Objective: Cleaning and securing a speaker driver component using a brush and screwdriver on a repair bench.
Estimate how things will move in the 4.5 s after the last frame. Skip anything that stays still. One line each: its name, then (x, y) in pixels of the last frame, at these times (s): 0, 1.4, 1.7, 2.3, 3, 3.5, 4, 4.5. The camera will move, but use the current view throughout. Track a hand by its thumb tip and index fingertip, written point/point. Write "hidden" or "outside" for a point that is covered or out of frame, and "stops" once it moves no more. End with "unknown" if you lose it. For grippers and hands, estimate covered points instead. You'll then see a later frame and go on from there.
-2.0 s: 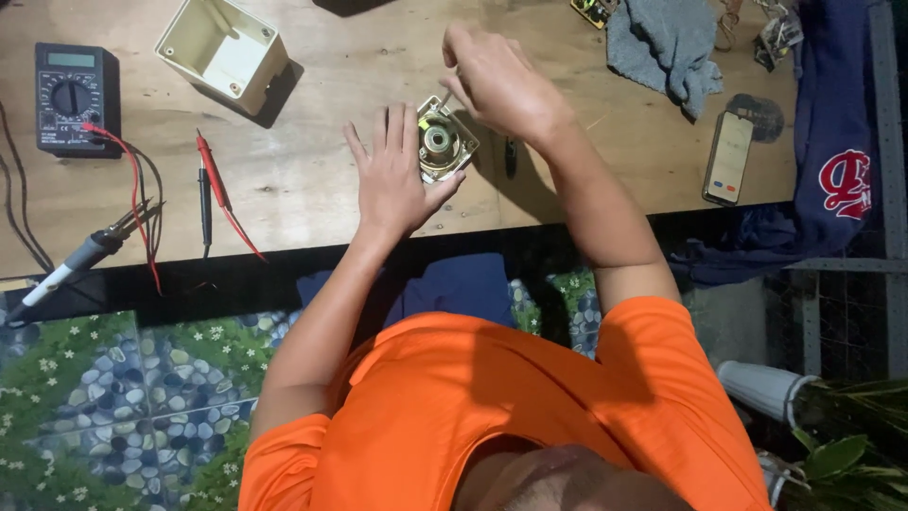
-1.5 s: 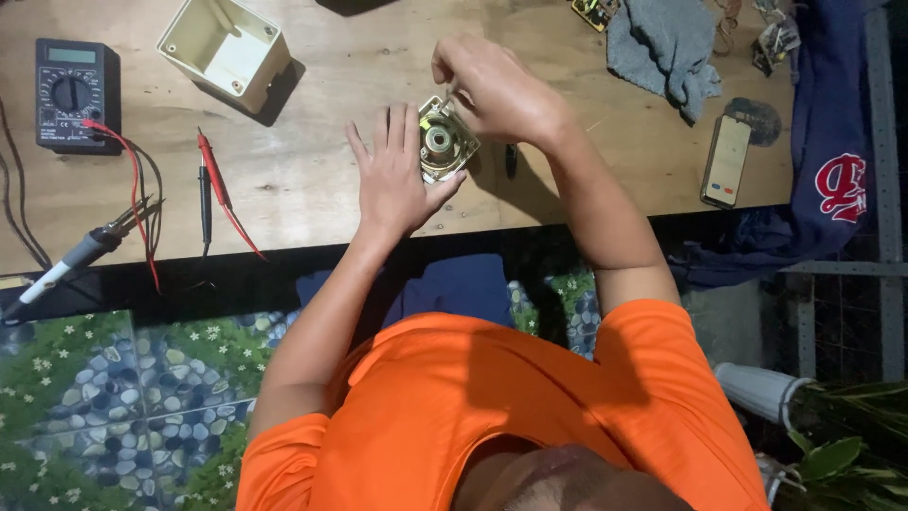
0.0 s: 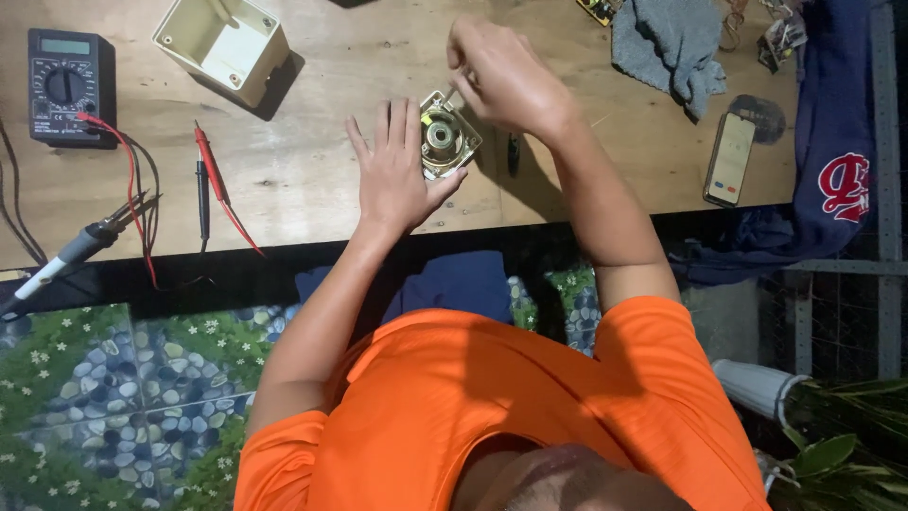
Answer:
screwdriver with amber handle: (460, 78) (442, 103) (441, 101) (487, 61) (490, 79) (481, 80) stops
right hand: (462, 73)/(458, 65) (441, 99)/(453, 101) (450, 103)/(447, 101) (473, 52)/(463, 46) (477, 77)/(508, 32) (465, 79)/(494, 36) (467, 78)/(491, 39) (463, 79)/(485, 42)

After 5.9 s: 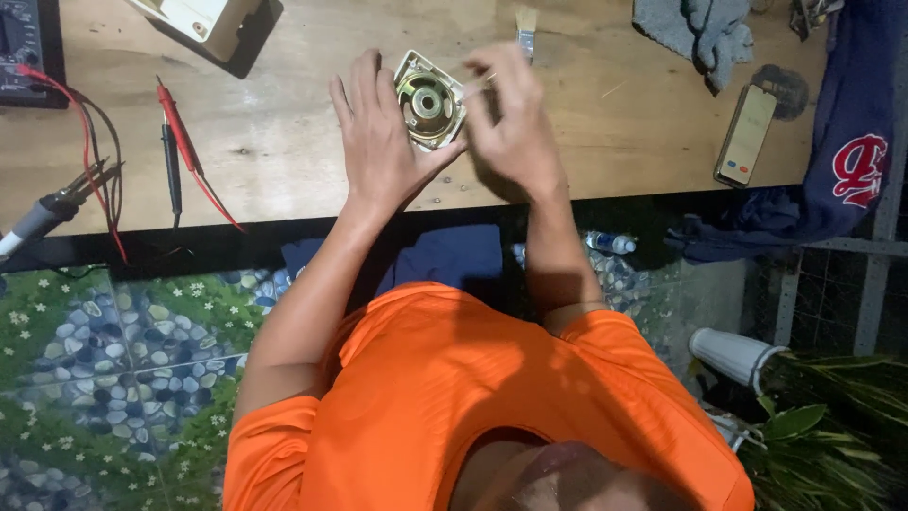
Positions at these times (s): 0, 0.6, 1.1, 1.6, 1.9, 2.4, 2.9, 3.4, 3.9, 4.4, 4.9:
screwdriver with amber handle: (477, 85) (455, 104) (442, 94) (485, 54) (503, 31) (453, 43) (451, 40) (451, 41) (448, 39) (448, 39) (448, 30)
left hand: (469, 133)/(390, 70) (458, 132)/(390, 61) (445, 129)/(395, 70) (466, 133)/(399, 48) (466, 137)/(398, 53) stops
right hand: (474, 86)/(466, 70) (434, 115)/(433, 92) (422, 135)/(429, 90) (474, 62)/(460, 51) (490, 33)/(489, 18) (451, 35)/(458, 37) (443, 26)/(459, 35) (442, 31)/(453, 33) (436, 27)/(451, 31) (436, 27)/(447, 30) (432, 22)/(459, 31)

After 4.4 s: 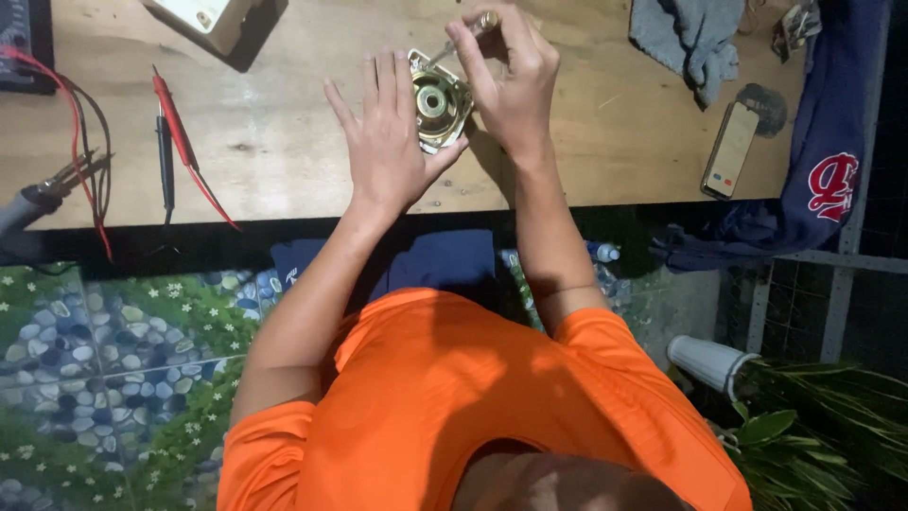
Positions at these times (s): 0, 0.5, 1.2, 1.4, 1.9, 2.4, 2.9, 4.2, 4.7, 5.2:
screwdriver with amber handle: (465, 37) (464, 29) (468, 34) (471, 35) (476, 43) (477, 45) (475, 49) (446, 55) (450, 53) (452, 36)
right hand: (454, 24)/(465, 27) (449, 19)/(475, 30) (451, 30)/(466, 26) (456, 29)/(468, 27) (465, 34)/(473, 34) (468, 36)/(476, 36) (466, 40)/(474, 40) (446, 60)/(446, 52) (460, 51)/(457, 45) (440, 29)/(463, 14)

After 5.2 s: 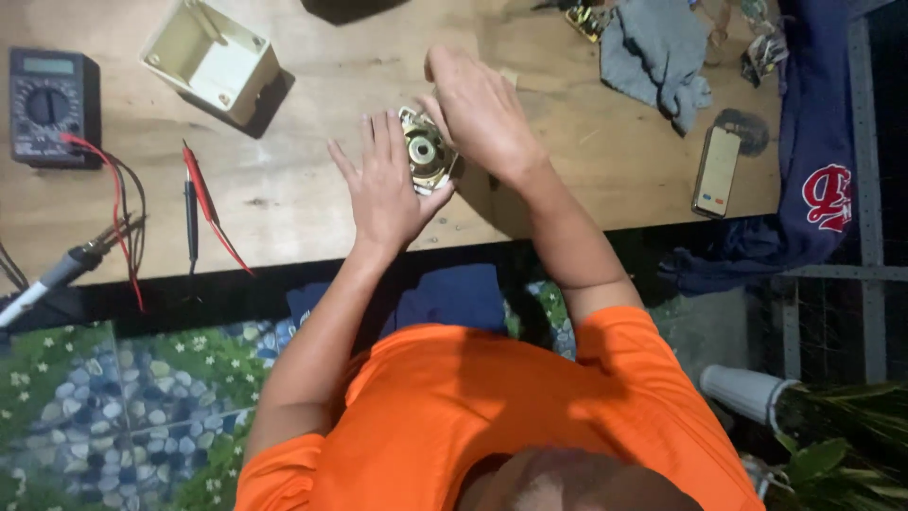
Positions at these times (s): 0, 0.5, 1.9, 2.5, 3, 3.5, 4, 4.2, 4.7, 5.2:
screwdriver with amber handle: (430, 99) (423, 102) hidden (424, 104) (424, 102) (424, 101) (426, 103) (425, 103) (408, 76) (416, 112)
right hand: (419, 94)/(438, 81) (424, 101)/(424, 88) (422, 101)/(415, 93) (426, 91)/(432, 74) (419, 105)/(416, 93) (419, 88)/(427, 68) (425, 110)/(417, 92) (418, 93)/(423, 76) (405, 91)/(401, 82) (431, 118)/(427, 121)

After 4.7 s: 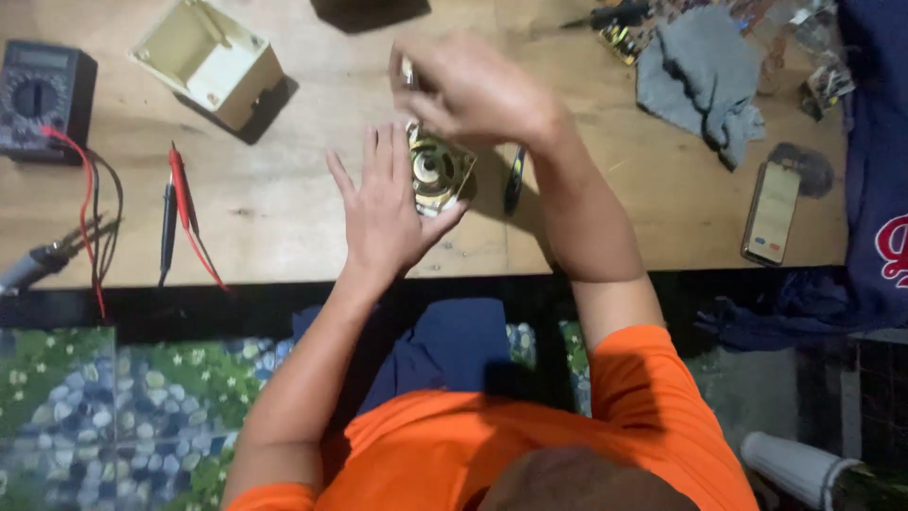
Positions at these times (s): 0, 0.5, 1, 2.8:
screwdriver with amber handle: (410, 78) (424, 124) (421, 122) (456, 104)
right hand: (405, 96)/(402, 84) (441, 131)/(436, 135) (436, 127)/(441, 129) (451, 85)/(454, 91)

